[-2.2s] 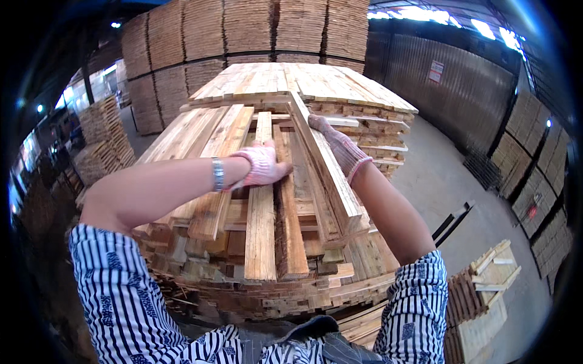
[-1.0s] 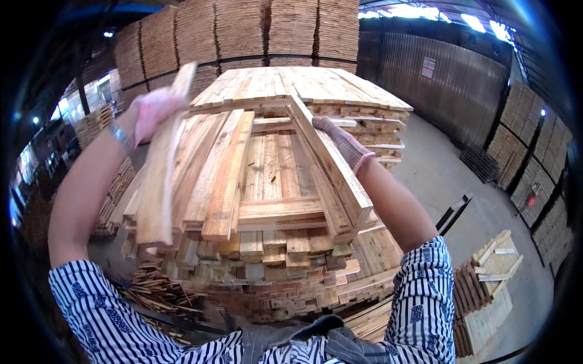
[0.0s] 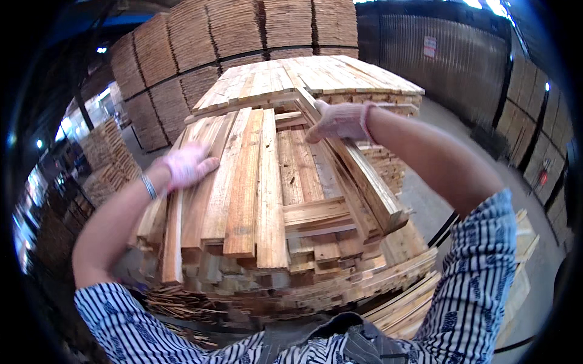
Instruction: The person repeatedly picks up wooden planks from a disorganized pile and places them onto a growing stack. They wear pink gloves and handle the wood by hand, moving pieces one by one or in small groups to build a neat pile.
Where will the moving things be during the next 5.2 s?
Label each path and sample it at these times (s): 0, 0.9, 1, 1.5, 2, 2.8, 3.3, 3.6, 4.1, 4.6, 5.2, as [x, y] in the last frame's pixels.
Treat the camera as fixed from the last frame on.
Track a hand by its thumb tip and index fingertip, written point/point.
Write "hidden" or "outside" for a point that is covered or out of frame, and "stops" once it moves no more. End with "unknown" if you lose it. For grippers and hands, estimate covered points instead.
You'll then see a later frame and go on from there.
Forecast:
bark-edged reddish plank: [175, 209] [186, 217] [187, 218] [182, 217] [187, 219] [201, 212] [192, 206] [125, 289] [159, 297] hidden hidden
tan wooden plank: [344, 173] [260, 197] [264, 204] [261, 185] stops
gray-brown wooden plank: [360, 164] [284, 185] [287, 184] [285, 186] [349, 172] [302, 164] hidden hidden hidden hidden hidden
light knotted plank: hidden [354, 185] [354, 185] [354, 185] [354, 185] [329, 182] hidden hidden hidden hidden hidden
left hand: [216, 157]/[208, 140] [219, 158]/[213, 145] [224, 157]/[219, 145] [217, 154]/[215, 145] [218, 157]/[215, 146] [204, 161]/[200, 143] [144, 120]/[152, 109] [91, 207]/[91, 189] [98, 253]/[91, 250] [232, 293]/[231, 288] [330, 318]/[325, 326]
right hand: [317, 137]/[324, 118] [254, 150]/[276, 140] [281, 155]/[280, 144] [268, 154]/[267, 149] [327, 152]/[332, 124] [295, 138]/[314, 132] [232, 191]/[228, 137] [439, 157]/[431, 123] [436, 205]/[432, 186] [422, 333]/[424, 333] [391, 332]/[387, 338]

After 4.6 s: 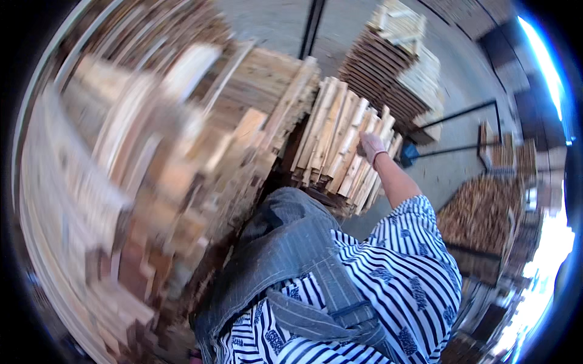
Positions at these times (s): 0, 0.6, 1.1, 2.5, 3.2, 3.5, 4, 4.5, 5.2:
gray-stained wooden plank: hidden [327, 122] [329, 120] [321, 162] [369, 110] outside hidden [46, 92] [63, 103]
rough tan plank: hidden hidden hidden hidden hidden hidden hidden [113, 222] [99, 223]
greenish-tan wooden plank: hidden hidden hidden [302, 160] [345, 108] outside [30, 143] [36, 274] [34, 271]
left hand: [191, 257]/[186, 254] [270, 189]/[274, 197] [287, 163]/[295, 166] [302, 175]/[302, 176] [340, 146]/[329, 134] [391, 93]/[325, 40] unknown
right hand: [361, 138]/[362, 135] [331, 153]/[333, 161] [310, 140]/[330, 143] [311, 191]/[318, 189] [355, 158]/[354, 149] [389, 88]/[379, 67] unknown

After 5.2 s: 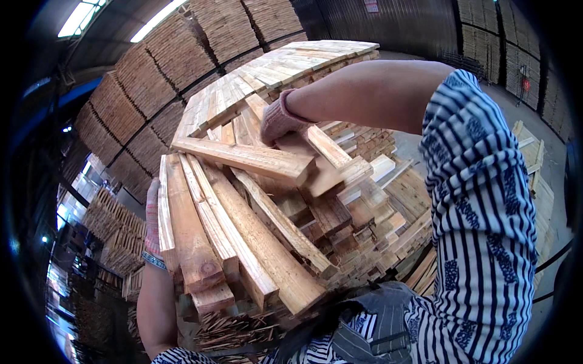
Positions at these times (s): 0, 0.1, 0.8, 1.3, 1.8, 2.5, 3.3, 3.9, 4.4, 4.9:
gray-stained wooden plank: [296, 150] [268, 174] stops
golden wooden plank: [244, 157] [244, 157] [236, 152] [261, 209] [311, 157] [311, 164] [319, 157] stops
rough-edged wooden plank: [282, 221] [282, 221] [282, 221] [276, 240] [354, 129] [334, 152] [339, 142] stops
plank with round knot: [189, 223] [188, 228] [202, 223] [198, 234] hidden hidden [150, 174] [180, 95] [211, 137] [316, 81]
rough tan plank: [260, 237] [251, 237] [273, 248] hidden hidden hidden [206, 171] [195, 83] [252, 122] [323, 68]
greenish-tan wooden plank: [166, 209] [165, 221] [177, 215] [170, 221] hidden hidden [113, 165] [153, 100] [182, 148] [113, 168]
right hand: [292, 141]/[280, 138] [291, 128]/[289, 117] [207, 157]/[210, 143] [239, 188]/[229, 188] [312, 115]/[309, 102] [305, 132]/[303, 128] [111, 118]/[137, 95] [169, 72]/[199, 47] [207, 68]/[201, 91] [282, 84]/[276, 61]

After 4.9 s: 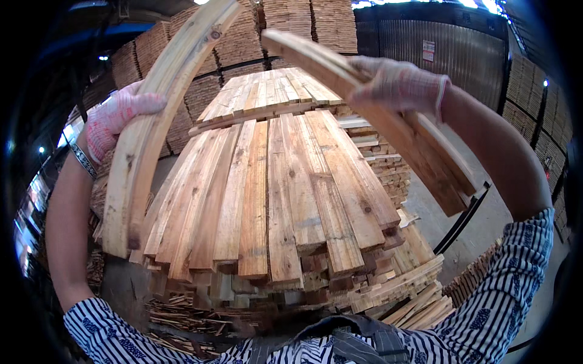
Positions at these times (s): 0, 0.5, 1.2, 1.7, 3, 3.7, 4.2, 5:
plank with round knot: [383, 118] [376, 167] [372, 164] [453, 157] [456, 207] [444, 174] [453, 209] [460, 205]
rough tan plank: [394, 109] [385, 161] [381, 156] [460, 156] [461, 208] [449, 172] [457, 208] [465, 204]
greenish-tan wooden plank: [150, 114] [222, 159] [209, 89] [260, 143] [276, 88] [264, 117] [264, 112] [233, 93]
pale wooden plank: [169, 118] [222, 148] [210, 76] [245, 160] [246, 155] stops
orange-tan wooden slat: hidden hidden hidden hidden [278, 97] [266, 124] [266, 122] [259, 119]
left hand: [168, 101]/[172, 92] [195, 196]/[199, 159] [180, 125]/[189, 85] [219, 157]/[230, 139] [238, 110]/[249, 88] [262, 124]/[275, 111] [258, 122]/[273, 108] [218, 121]/[233, 94]
right hand: [353, 108]/[352, 81] [347, 169]/[349, 138] [360, 165]/[363, 133] [440, 149]/[436, 144] [460, 240]/[463, 215] [453, 249]/[457, 230] [455, 268]/[458, 247] [467, 252]/[468, 223]

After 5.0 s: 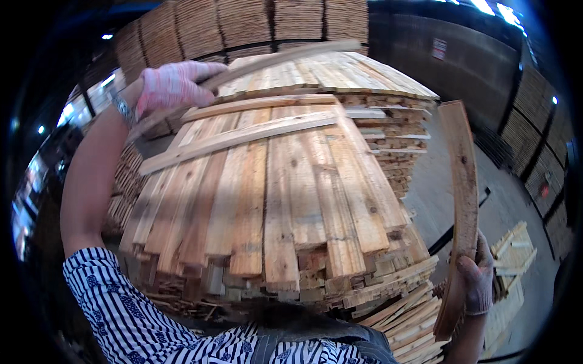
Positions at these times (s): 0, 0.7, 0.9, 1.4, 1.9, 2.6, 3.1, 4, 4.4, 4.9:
plank with round knot: [462, 209] [455, 189] [468, 196] [387, 152] [349, 164] [345, 165] [326, 165] [184, 178] stops
rough tan plank: [467, 209] [451, 183] [457, 183] [371, 125] [352, 146] [356, 146] [356, 140] [231, 178] [275, 180] [244, 174]
greenish-tan wooden plank: [232, 75] [256, 131] [260, 128] [177, 130] [185, 158] [163, 169] [156, 182] [156, 184] [153, 187] [151, 183]
pale wooden plank: [237, 138] [258, 121] [262, 119] [184, 133] [193, 171] [181, 170] [168, 171] stops
left hand: [214, 104]/[232, 76] [224, 152]/[235, 124] [224, 153]/[235, 124] [200, 112]/[189, 108] [212, 154]/[196, 134] [187, 146]/[177, 130] [174, 152]/[167, 148] [174, 148]/[169, 149] [174, 147]/[169, 150] [176, 142]/[170, 145]
right hand: [466, 260]/[468, 228] [471, 233]/[457, 194] [481, 191]/[453, 176] [341, 78]/[334, 95] [314, 135]/[315, 106] [321, 135]/[315, 105] [308, 128]/[314, 111] [213, 149]/[222, 145] [240, 142]/[253, 139] [201, 147]/[219, 140]

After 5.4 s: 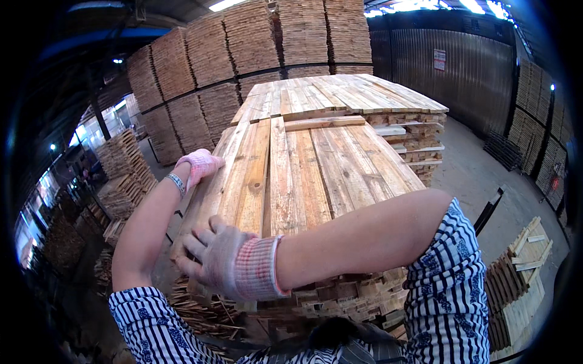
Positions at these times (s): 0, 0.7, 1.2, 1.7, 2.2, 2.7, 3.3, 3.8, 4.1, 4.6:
plank with round knot: [253, 182] [249, 193] [253, 184] stops
rough tan plank: [281, 177] [272, 195] [272, 181] stops
greenish-tan wooden plank: [200, 191] [196, 199] [194, 200] [213, 195] [213, 195] hidden hidden hidden hidden hidden
thin wooden strip: hidden hidden hidden hidden hidden hidden hidden [437, 322] [453, 297] [478, 238]
left hand: [226, 162]/[216, 165] [228, 160]/[211, 165] [225, 156]/[210, 160] [390, 349]/[418, 315] [408, 338]/[404, 332] [395, 347]/[391, 344] outside [364, 353]/[359, 353] [368, 355]/[360, 353] [363, 335]/[358, 334]
right hand: [219, 287]/[189, 253] [243, 173]/[271, 156] [278, 163]/[292, 147] [481, 283]/[481, 281] [423, 340]/[428, 337] [418, 330]/[425, 329] [407, 342]/[416, 348] [408, 332]/[414, 344] [415, 340]/[423, 346] [464, 282]/[473, 274]

